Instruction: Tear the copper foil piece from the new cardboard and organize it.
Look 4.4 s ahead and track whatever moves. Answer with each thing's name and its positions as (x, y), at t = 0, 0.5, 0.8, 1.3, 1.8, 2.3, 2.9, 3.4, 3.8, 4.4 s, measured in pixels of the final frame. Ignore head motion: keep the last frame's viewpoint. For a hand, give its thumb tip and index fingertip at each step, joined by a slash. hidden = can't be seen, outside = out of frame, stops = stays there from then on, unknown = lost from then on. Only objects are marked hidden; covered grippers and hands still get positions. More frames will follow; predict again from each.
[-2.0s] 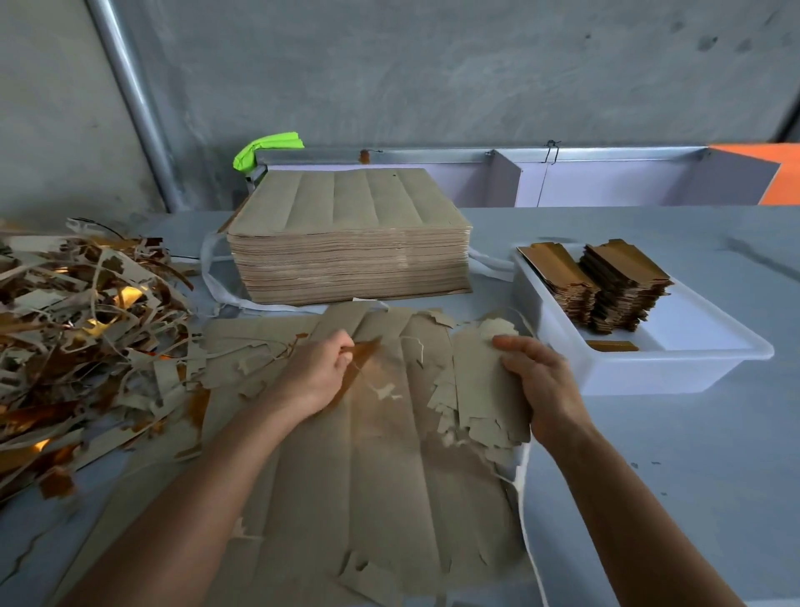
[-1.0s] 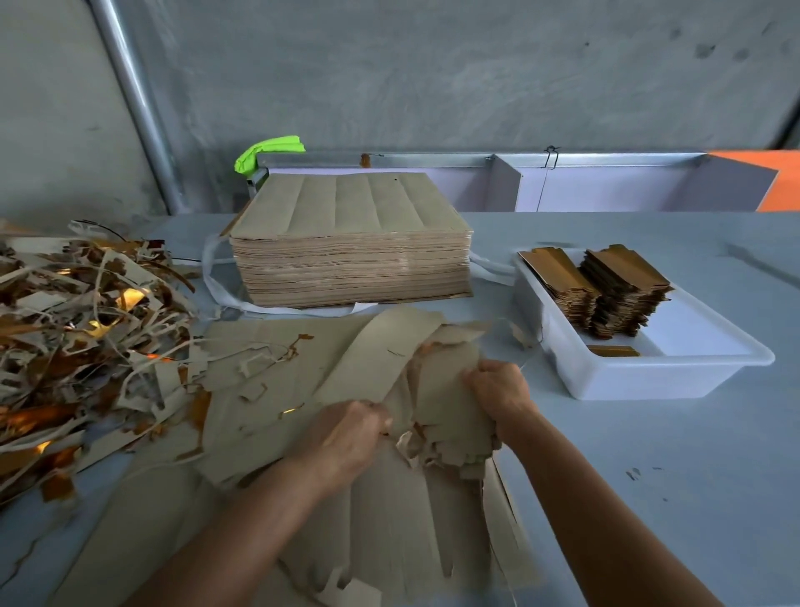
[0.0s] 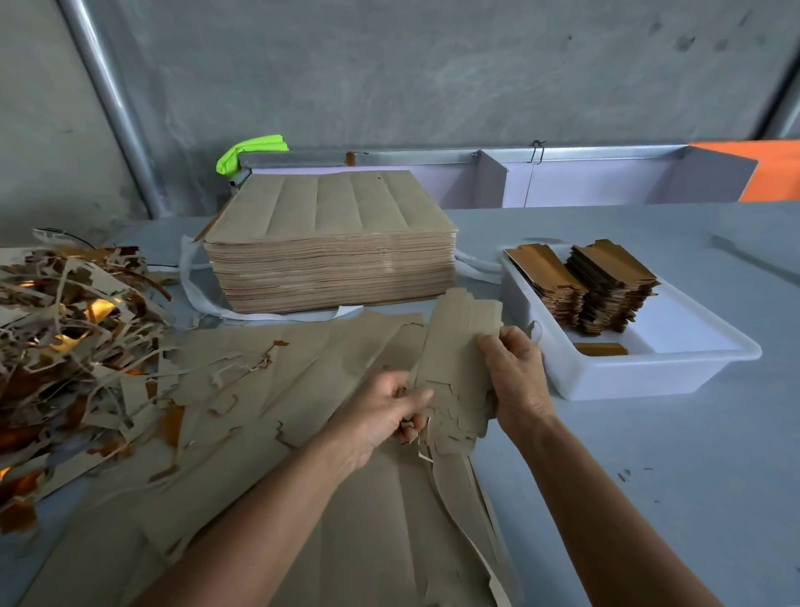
stack of die-cut copper foil pieces: (455, 367) (447, 363) (498, 354) (494, 362) (471, 373) (454, 376) (434, 368) (473, 331) (468, 336) (504, 350)
torn die-cut cardboard sheet: (328, 407) (328, 407) (328, 407) (336, 383) (361, 369) (357, 380) (333, 419) (406, 427) (417, 445) (372, 438)
left hand: (430, 393)/(430, 401) (423, 376)/(411, 399) (409, 409)/(398, 435) (394, 371)/(394, 342) (368, 350)/(373, 342) (416, 338)/(400, 288) (357, 279)/(364, 289) (409, 333)/(375, 282) (422, 390)/(412, 393) (357, 361)/(348, 369)
right hand: (477, 335)/(480, 338) (449, 358)/(466, 334) (488, 339)/(499, 336) (486, 348)/(497, 345) (469, 337)/(453, 322) (446, 342)/(437, 349) (441, 349)/(436, 359) (492, 316)/(482, 326) (485, 318)/(471, 329) (525, 336)/(522, 336)

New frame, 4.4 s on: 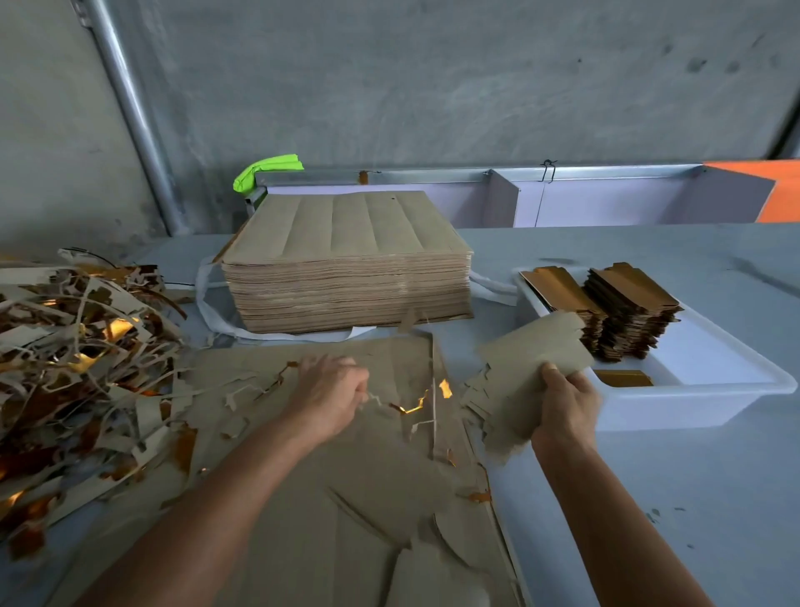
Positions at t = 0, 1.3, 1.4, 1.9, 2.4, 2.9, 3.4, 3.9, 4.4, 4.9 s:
stack of die-cut copper foil pieces: (522, 378) (425, 395) (430, 395) (402, 406) (396, 422) (427, 371) (400, 403) (427, 376) (431, 369) (480, 353)
torn die-cut cardboard sheet: (388, 469) (373, 483) (373, 483) (362, 477) (355, 455) (365, 449) (389, 493) (371, 489) (338, 477) (320, 458)
left hand: (372, 386)/(363, 394) (407, 385)/(399, 375) (413, 390)/(392, 376) (319, 408)/(303, 414) (330, 374)/(321, 389) (344, 334)/(347, 329) (369, 313)/(369, 320) (296, 290)/(299, 304) (361, 386)/(367, 375) (317, 361)/(325, 357)
right hand: (544, 364)/(542, 364) (424, 389)/(429, 361) (425, 378)/(421, 367) (387, 391)/(393, 380) (383, 410)/(380, 394) (427, 356)/(412, 338) (383, 397)/(376, 379) (422, 359)/(424, 345) (426, 356)/(427, 346) (478, 342)/(484, 327)

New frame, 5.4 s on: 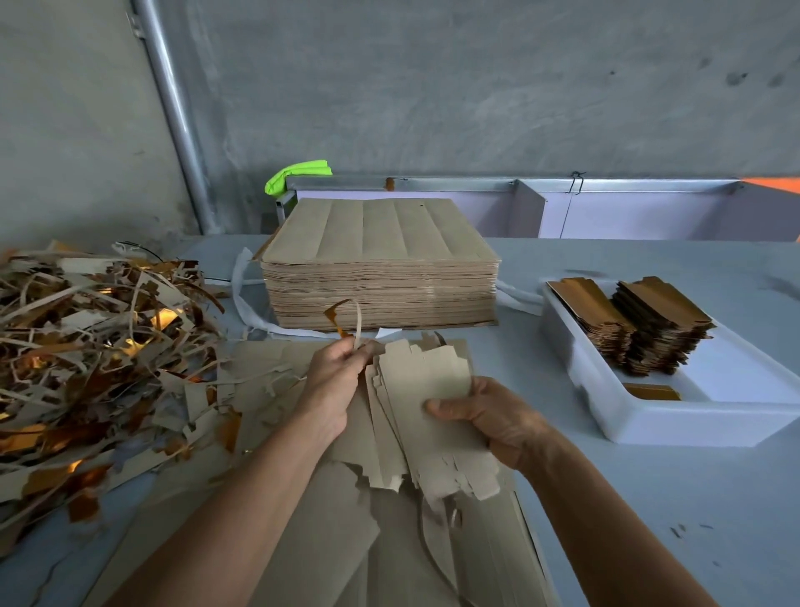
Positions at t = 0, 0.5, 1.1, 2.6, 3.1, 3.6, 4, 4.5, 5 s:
stack of die-cut copper foil pieces: (431, 415) (466, 388) (531, 352) (483, 375) (478, 355) (519, 355) (498, 371) (477, 397) (456, 422)
torn die-cut cardboard sheet: (356, 451) (370, 466) (362, 455) (408, 469) (395, 494) (382, 471) (377, 463) (312, 451) (282, 429)
left hand: (377, 345)/(384, 348) (363, 350)/(366, 358) (370, 383)/(368, 380) (390, 409)/(390, 408) (479, 454)/(446, 413) (306, 358)/(324, 375) (472, 511)/(472, 458) (338, 404)/(327, 378) (462, 444)/(448, 408)
right hand: (423, 411)/(419, 397) (465, 377)/(464, 366) (537, 340)/(541, 328) (487, 366)/(484, 363) (486, 349)/(477, 353) (528, 353)/(525, 364) (504, 364)/(493, 364) (483, 391)/(481, 373) (459, 436)/(459, 390)

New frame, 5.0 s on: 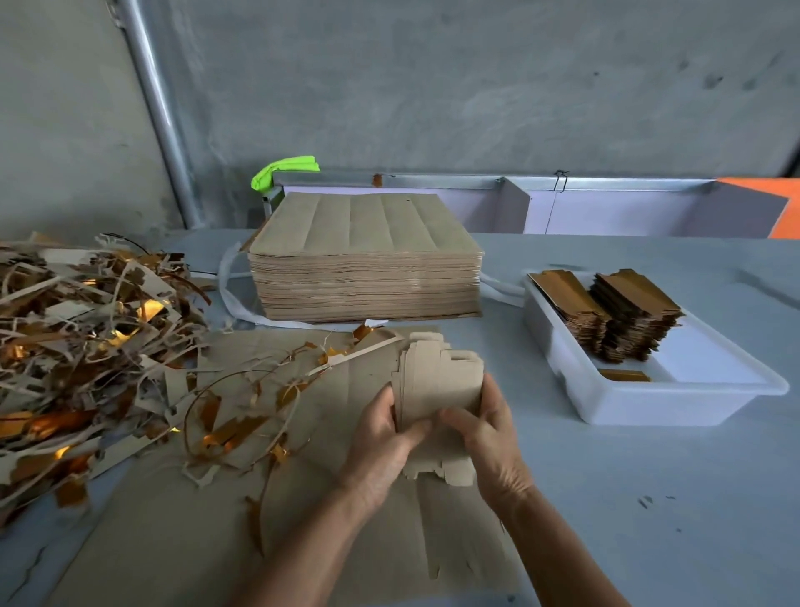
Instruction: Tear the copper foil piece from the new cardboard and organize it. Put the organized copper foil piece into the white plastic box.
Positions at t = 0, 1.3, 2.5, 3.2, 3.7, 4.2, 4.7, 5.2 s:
stack of die-cut copper foil pieces: (439, 403) (428, 426) (420, 437) (418, 431) (448, 396) (510, 372) (576, 312) (623, 310)
left hand: (444, 424)/(431, 391) (374, 369)/(380, 364) (386, 391)/(390, 409) (398, 416)/(386, 405) (429, 397)/(418, 392) (468, 369)/(474, 364) (531, 317)/(530, 304) (579, 309)/(575, 293)
right hand: (441, 416)/(441, 373) (457, 433)/(449, 411) (461, 395)/(444, 423) (457, 382)/(442, 413) (465, 407)/(461, 397) (528, 373)/(528, 366) (601, 318)/(605, 312) (672, 319)/(670, 314)

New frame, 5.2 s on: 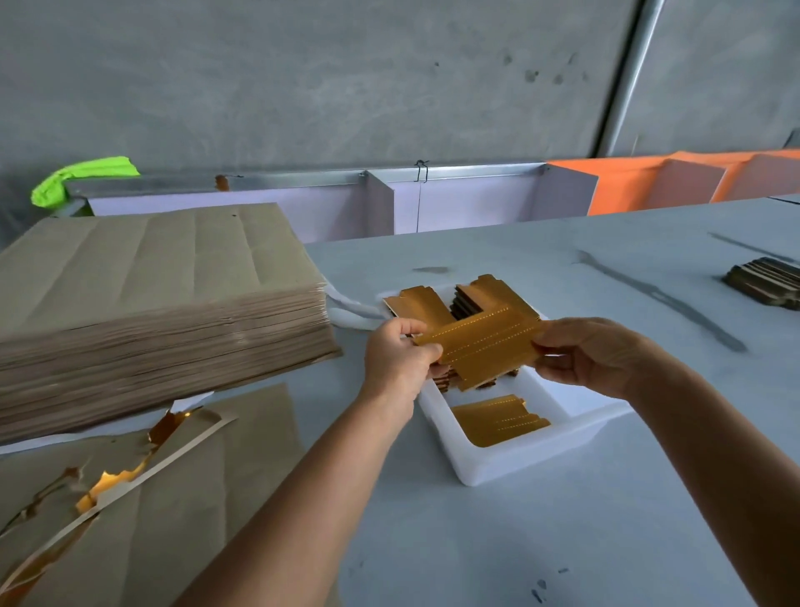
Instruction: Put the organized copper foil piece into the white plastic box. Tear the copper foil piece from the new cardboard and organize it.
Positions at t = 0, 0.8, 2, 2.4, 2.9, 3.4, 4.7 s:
stack of die-cut copper foil pieces: (482, 345) (503, 409) stops
torn die-cut cardboard sheet: (94, 501) (94, 501) (94, 501) (101, 538) (148, 495) (122, 517) outside
creased foil-backed cardboard sheet: (144, 526) (144, 526) (144, 526) (144, 526) (144, 526) (144, 526) outside
left hand: (437, 350)/(429, 331) (453, 382)/(470, 373) (366, 466)/(345, 419) outside outside outside outside
right hand: (533, 344)/(530, 338) (540, 416)/(529, 396) (520, 373)/(523, 381) (274, 455)/(277, 449) (63, 531)/(128, 447) outside (269, 540)/(303, 473)

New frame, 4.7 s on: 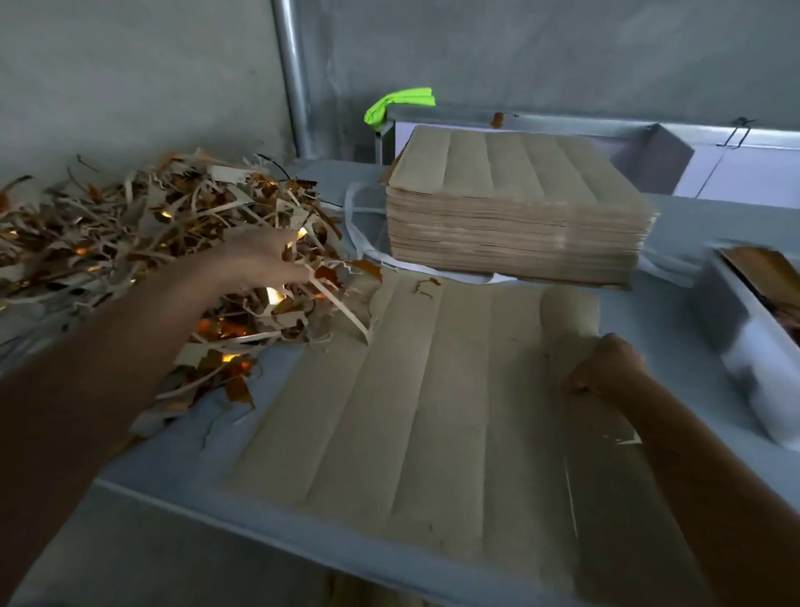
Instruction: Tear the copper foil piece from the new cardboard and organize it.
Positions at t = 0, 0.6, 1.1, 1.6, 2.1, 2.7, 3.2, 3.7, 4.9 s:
creased foil-backed cardboard sheet: (462, 407) (499, 408) (499, 408) (499, 408) (499, 408) (499, 421) (492, 409) (507, 406) (473, 403)
heap of cardboard and foil scraps: (169, 257) (215, 265) (208, 261) (210, 278) (321, 268) (329, 280) (292, 279) (229, 259) (341, 284)
left hand: (305, 276)/(296, 236) (338, 335)/(315, 293) (340, 333)/(314, 292) (319, 330)/(320, 324) (381, 339)/(384, 330) (420, 333)/(414, 322) (396, 362)/(382, 331) (293, 320)/(280, 313) (607, 431)/(624, 439)
right hand: (567, 390)/(598, 361) (491, 320)/(514, 311) (352, 283)/(348, 280) (468, 382)/(467, 363) (735, 517)/(760, 506) (733, 503)/(750, 503) (706, 483)/(701, 483) (712, 479)/(715, 473) (652, 456)/(651, 466)

